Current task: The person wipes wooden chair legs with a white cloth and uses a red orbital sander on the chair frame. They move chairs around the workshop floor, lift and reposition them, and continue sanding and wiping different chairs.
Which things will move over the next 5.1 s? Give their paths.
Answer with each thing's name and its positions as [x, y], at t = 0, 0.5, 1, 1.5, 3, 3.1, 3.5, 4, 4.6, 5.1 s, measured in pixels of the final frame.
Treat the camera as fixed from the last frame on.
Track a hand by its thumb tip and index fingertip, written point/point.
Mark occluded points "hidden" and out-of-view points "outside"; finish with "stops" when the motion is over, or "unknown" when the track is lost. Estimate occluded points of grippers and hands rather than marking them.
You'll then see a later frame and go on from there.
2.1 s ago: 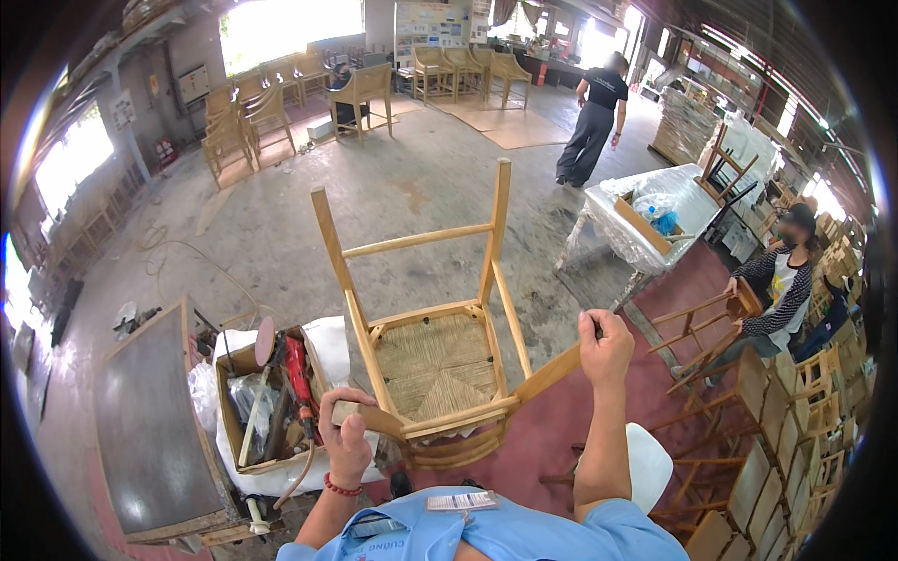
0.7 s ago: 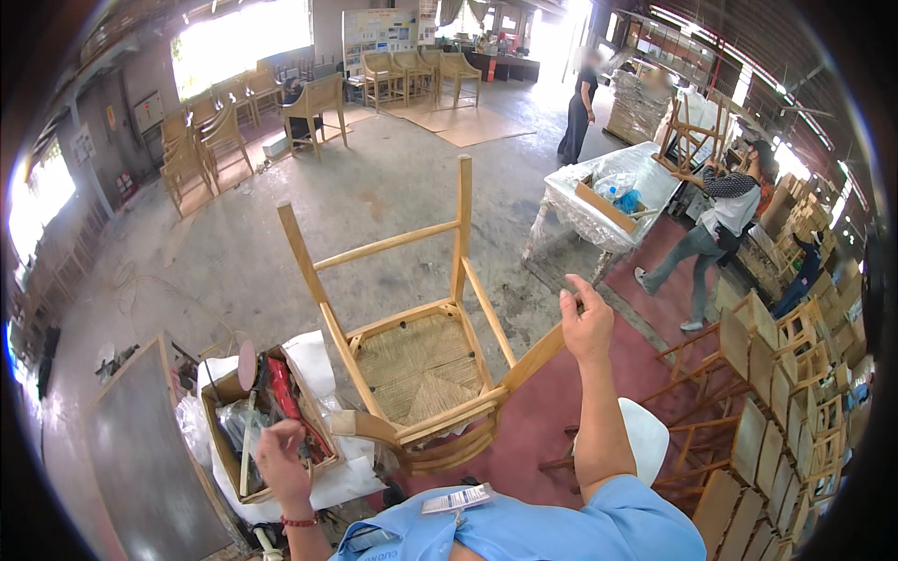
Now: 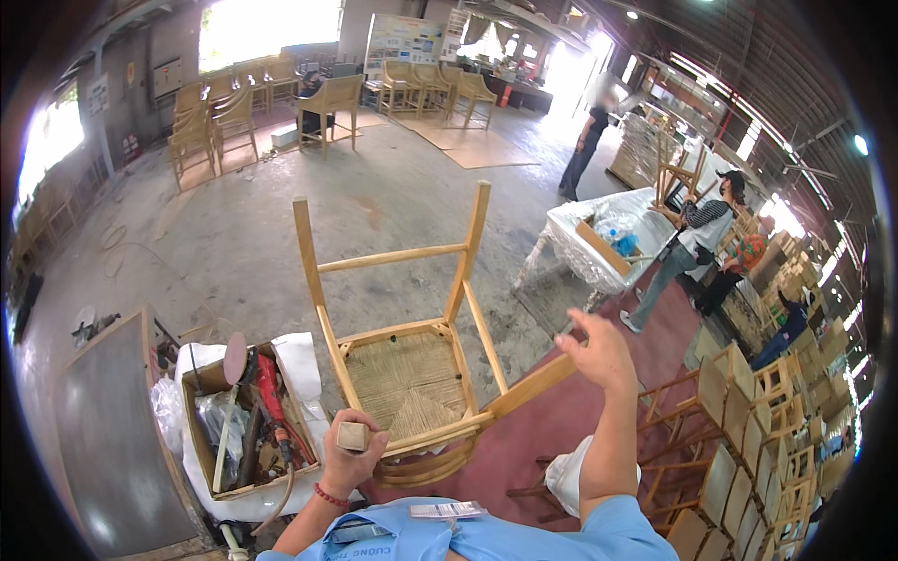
red orbital sander: [265, 384] [265, 384] [265, 384] [265, 384] [265, 383] [265, 381] [241, 442] outside [520, 473] [417, 461]
left hand: [384, 435]/[369, 425] [385, 434]/[370, 427] [386, 432]/[371, 424] [381, 430]/[365, 422] [290, 417]/[290, 421] [290, 416]/[288, 421] [293, 508]/[293, 500] outside [364, 471]/[327, 443] [405, 454]/[385, 430]
right hand: [560, 335]/[568, 310] [565, 335]/[572, 326] [566, 329]/[571, 321] [566, 328]/[571, 326] [478, 511]/[483, 506] [479, 518]/[485, 513] [435, 543]/[421, 506] outside/[525, 534] [528, 513]/[534, 432] [437, 497]/[428, 425]

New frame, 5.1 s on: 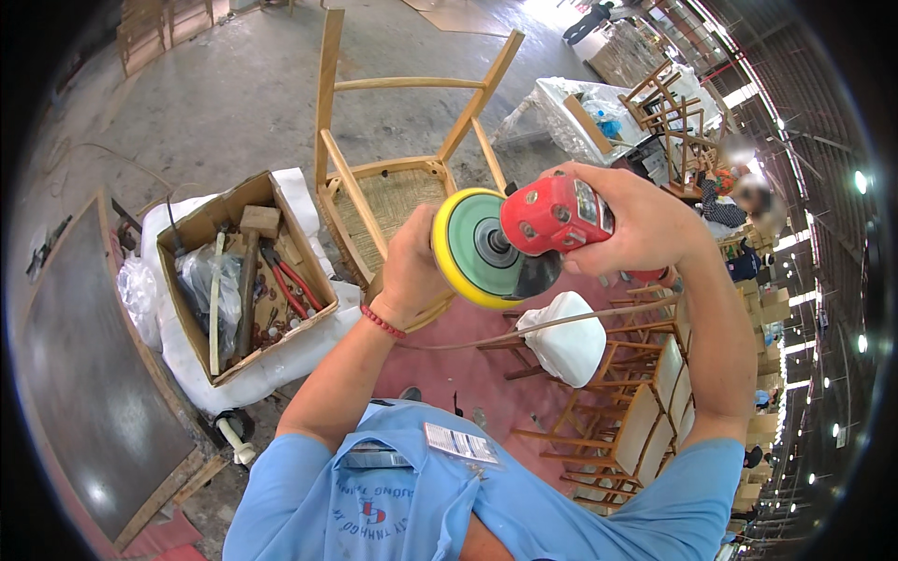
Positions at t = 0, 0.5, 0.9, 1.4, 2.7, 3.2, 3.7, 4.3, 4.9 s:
red orbital sander: [554, 224] [517, 172] [548, 160] [710, 208] [675, 166] [677, 142] [580, 33] [563, 23] [556, 23]
left hand: [477, 250]/[456, 221] [450, 243]/[431, 215] [455, 235]/[436, 212] [464, 225]/[450, 205] [458, 208]/[437, 213] [469, 194]/[447, 205] [476, 194]/[464, 220] [488, 182]/[472, 212] [491, 177]/[473, 210]
right hand: [580, 263]/[550, 193] [557, 215]/[536, 150] [572, 199]/[551, 137] [710, 235]/[706, 205] [672, 180]/[656, 151] [676, 158]/[661, 138] [580, 34]/[573, 31] [559, 22]/[559, 22] [556, 23]/[552, 23]

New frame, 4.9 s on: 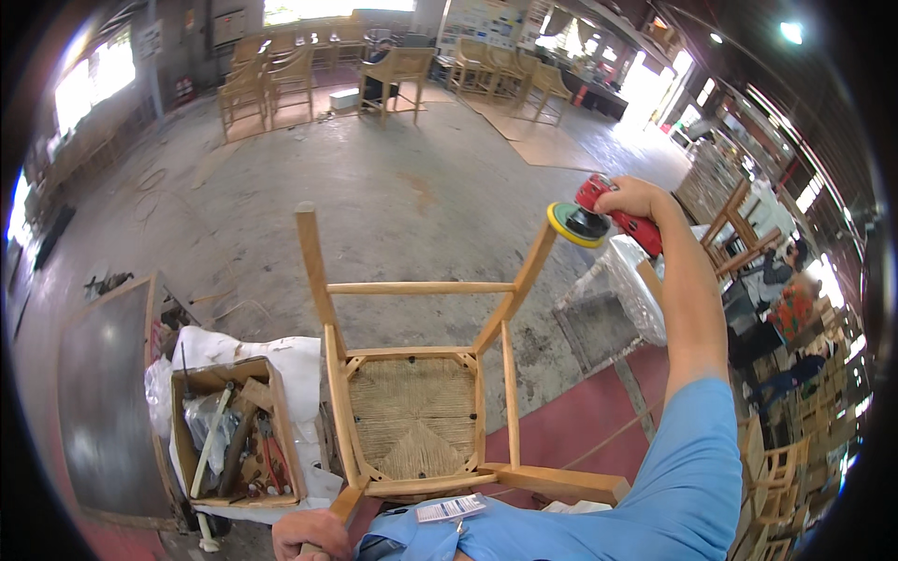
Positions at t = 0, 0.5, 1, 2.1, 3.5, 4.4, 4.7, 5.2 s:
red orbital sander: [603, 210] [463, 154] [357, 160] [774, 394] [230, 462] [232, 487] stops
left hand: outside/[339, 557] outside/[340, 560] outside/[342, 559] [323, 546]/[345, 540] [273, 477]/[269, 469] outside/[219, 557] [222, 555]/[208, 560] [215, 560]/[214, 557]
right hand: [603, 209]/[603, 204] [459, 158]/[454, 142] [344, 169]/[362, 149] [798, 392]/[785, 383] outside [434, 530]/[434, 524] [423, 533]/[424, 528] outside

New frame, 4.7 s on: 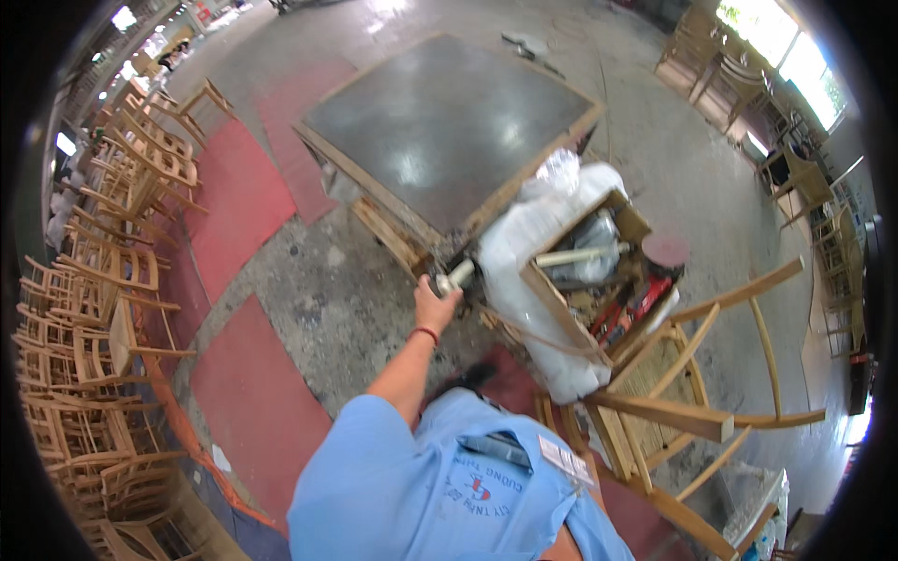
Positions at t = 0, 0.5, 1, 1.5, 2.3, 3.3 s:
white plastic hand tool: [452, 278] [464, 279] [582, 350] [755, 415] [733, 393] [754, 425]
left hand: [457, 291]/[427, 277] [460, 287]/[455, 284] [582, 351]/[588, 327] [678, 406]/[700, 373] [691, 400]/[696, 376] [699, 414]/[731, 379]
right hand: [564, 451]/[564, 449] [546, 393]/[544, 381] [585, 362]/[605, 325] [732, 413]/[750, 401] [722, 379]/[739, 373] [749, 419]/[757, 412]

